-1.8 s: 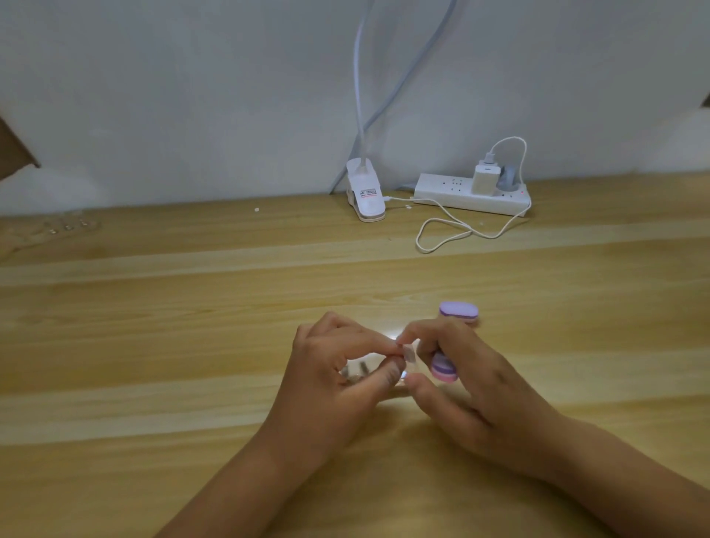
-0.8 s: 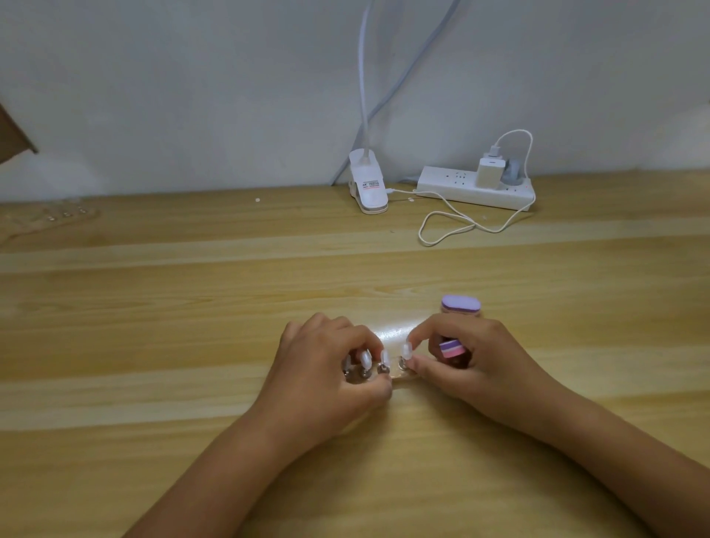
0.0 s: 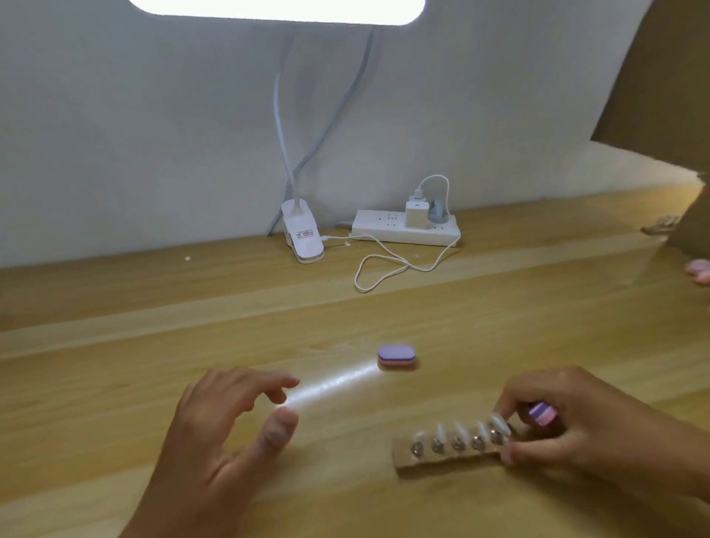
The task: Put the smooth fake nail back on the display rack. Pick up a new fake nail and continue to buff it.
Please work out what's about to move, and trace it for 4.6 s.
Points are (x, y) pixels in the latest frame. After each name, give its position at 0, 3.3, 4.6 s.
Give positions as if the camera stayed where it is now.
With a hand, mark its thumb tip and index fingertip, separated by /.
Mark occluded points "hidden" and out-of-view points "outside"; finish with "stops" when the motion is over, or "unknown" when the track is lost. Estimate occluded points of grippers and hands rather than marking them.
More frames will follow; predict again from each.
pink and purple nail buffer: (543, 414) hidden (374, 448)

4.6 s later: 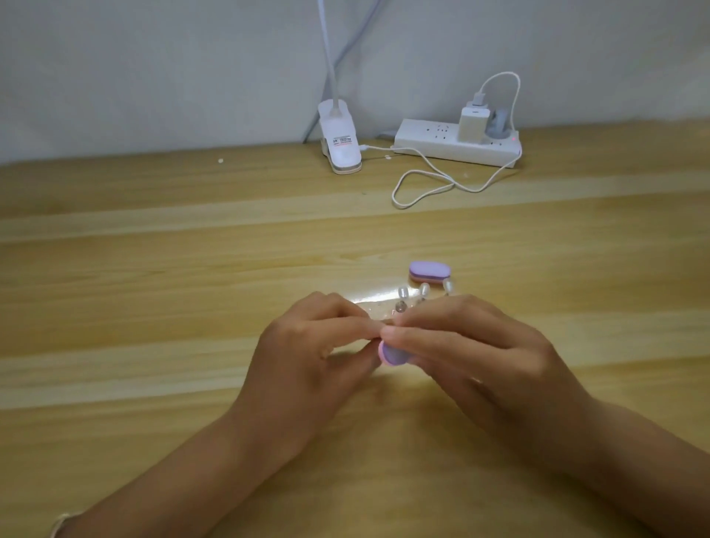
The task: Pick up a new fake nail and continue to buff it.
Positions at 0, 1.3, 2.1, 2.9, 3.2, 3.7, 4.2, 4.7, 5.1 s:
pink and purple nail buffer: (394, 352) (418, 312) (412, 314) (423, 319) (414, 332) (392, 368) (413, 319) (415, 312) (399, 346)
fake nail on metal stand: hidden (390, 333) (390, 331) (408, 364) (393, 340) (393, 335) (392, 330) (386, 326) (387, 326)
left hand: (386, 341)/(390, 331) (388, 333)/(395, 339) (385, 336)/(398, 338) (404, 361)/(417, 373) (397, 340)/(405, 365) (386, 335)/(401, 367) (387, 329)/(397, 363) (379, 325)/(384, 363) (387, 331)/(389, 366)
right hand: (418, 341)/(396, 321) (435, 306)/(417, 290) (428, 312)/(412, 294) (439, 314)/(418, 296) (440, 323)/(414, 306) (425, 337)/(396, 318) (443, 318)/(415, 297) (434, 310)/(422, 286) (424, 329)/(406, 311)

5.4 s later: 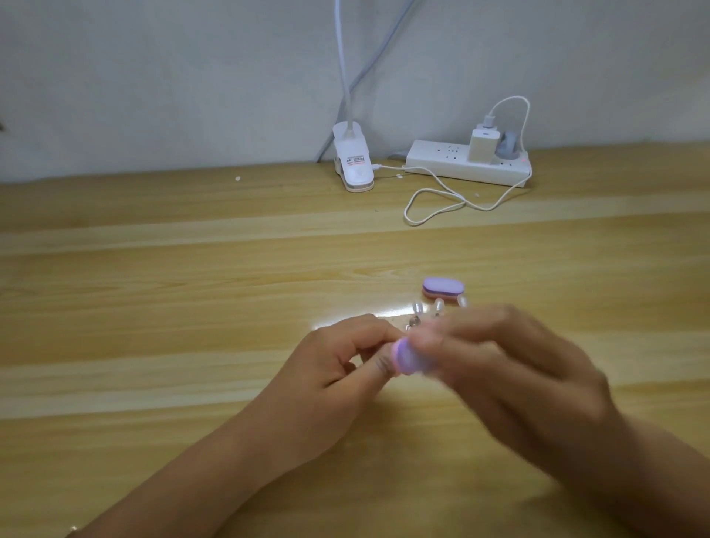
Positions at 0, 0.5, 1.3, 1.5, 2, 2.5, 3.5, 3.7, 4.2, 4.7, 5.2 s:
pink and purple nail buffer: (409, 356) (430, 323) (423, 333) (409, 358) (406, 367) (425, 333) (417, 343) (419, 344) (419, 343) (420, 345) (418, 352)
left hand: (413, 345)/(418, 379) (405, 344)/(417, 366) (400, 351)/(418, 351) (403, 355)/(420, 347) (405, 355)/(419, 339) (394, 345)/(408, 339) (405, 352)/(415, 338) (402, 353)/(416, 339) (406, 346)/(408, 340) (403, 344)/(407, 341) (408, 349)/(419, 340)
right hand: (438, 344)/(427, 315) (451, 325)/(438, 297) (435, 332)/(423, 313) (427, 349)/(413, 328) (422, 356)/(409, 332) (437, 340)/(422, 314) (441, 335)/(418, 330) (444, 336)/(419, 328) (444, 336)/(418, 328) (444, 335)/(420, 328) (443, 340)/(426, 326)

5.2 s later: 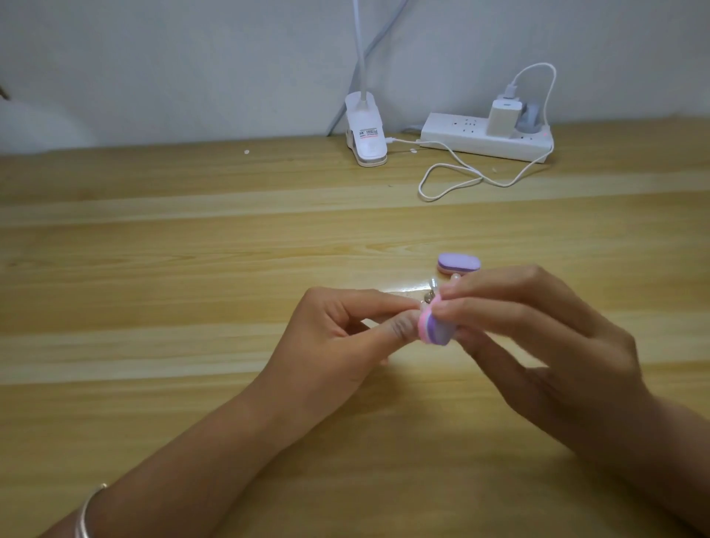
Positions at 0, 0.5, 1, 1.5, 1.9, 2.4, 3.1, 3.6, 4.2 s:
pink and purple nail buffer: (436, 325) (427, 339) (433, 332) (435, 323) (424, 342) (443, 314) (433, 330) (427, 339) (428, 336)
fake nail on metal stand: (423, 307) (422, 315) (421, 322) (420, 330) (423, 327) (426, 322) hidden hidden hidden
left hand: (426, 321)/(437, 313) (430, 330)/(439, 328) (435, 346)/(437, 340) (431, 338)/(436, 347) (427, 341)/(440, 355) (421, 324)/(428, 361) (422, 318)/(434, 355) (420, 323)/(425, 359) (422, 322)/(427, 360)
right hand: (461, 314)/(445, 299) (455, 325)/(435, 315) (457, 323)/(439, 304) (456, 319)/(442, 295) (453, 329)/(425, 311) (470, 305)/(451, 288) (466, 316)/(444, 291) (457, 324)/(437, 298) (456, 326)/(437, 301)

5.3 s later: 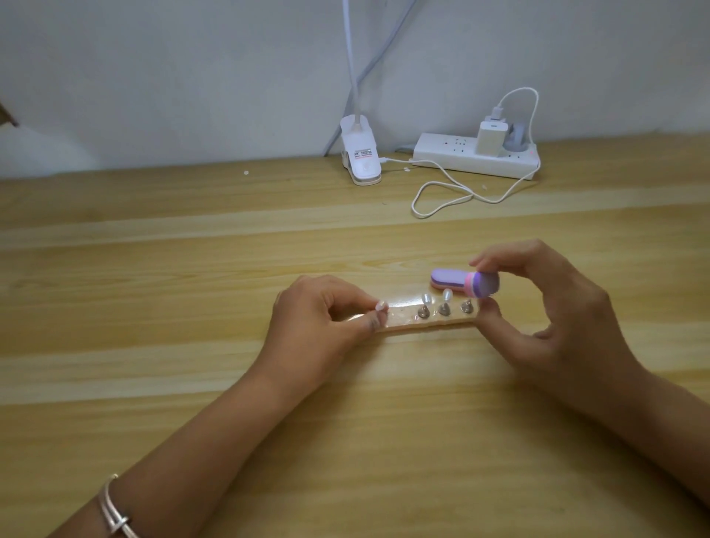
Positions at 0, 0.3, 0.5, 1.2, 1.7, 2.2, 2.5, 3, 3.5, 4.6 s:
pink and purple nail buffer: (480, 284) (460, 296) (457, 324) (483, 314) (421, 342) (418, 337) (413, 345) (423, 332) (430, 322) (429, 325)
wooden nail display rack: (423, 317) (426, 330) (418, 333) stops
fake nail on metal stand: (425, 306) (427, 316) (421, 321) (424, 330) hidden hidden hidden hidden (412, 318) (412, 324)
left hand: (392, 312)/(389, 304) (409, 332)/(397, 311) (401, 333)/(392, 314) (428, 333)/(431, 329) (422, 334)/(428, 324) (413, 332)/(420, 325) (415, 332)/(424, 325) (417, 327)/(426, 326) (420, 324)/(432, 324) (407, 329)/(411, 332)
right hand: (487, 295)/(481, 275) (443, 306)/(434, 284) (423, 317)/(427, 310) (485, 335)/(459, 302) (431, 339)/(413, 314) (433, 332)/(414, 317) (429, 338)/(413, 323) (436, 333)/(421, 314) (441, 325)/(426, 307) (443, 325)/(433, 300)

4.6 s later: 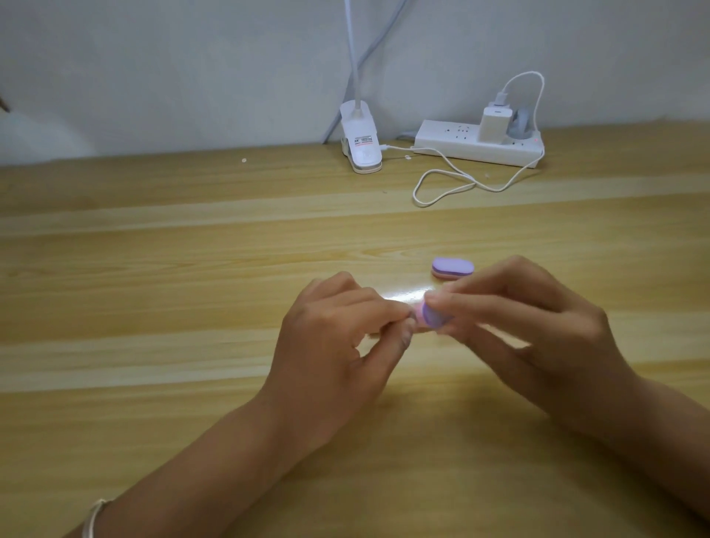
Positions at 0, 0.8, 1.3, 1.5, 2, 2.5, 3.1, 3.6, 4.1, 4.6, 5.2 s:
pink and purple nail buffer: (430, 313) (421, 325) (439, 313) (435, 312) (427, 335) (443, 331) (435, 346) (448, 315) (445, 306) (420, 356) (433, 331)
fake nail on metal stand: (413, 312) (414, 309) (415, 308) (416, 310) (419, 312) (423, 314) (425, 318) (427, 322) (418, 324) (410, 329) (408, 323)
left hand: (408, 317)/(412, 320) (412, 315)/(415, 317) (413, 317)/(419, 318) (420, 319)/(427, 319) (422, 328)/(431, 337) (425, 321)/(432, 331) (427, 324)/(444, 340) (424, 328)/(436, 355) (411, 323)/(412, 365) (418, 340)/(402, 371) (412, 325)/(399, 358)
right hand: (445, 314)/(434, 287) (430, 331)/(425, 303) (449, 315)/(438, 288) (455, 307)/(439, 284) (445, 323)/(429, 301) (456, 321)/(445, 297) (454, 332)/(431, 319) (459, 312)/(448, 292) (458, 303)/(445, 280) (438, 336)/(412, 318) (449, 321)/(433, 299)

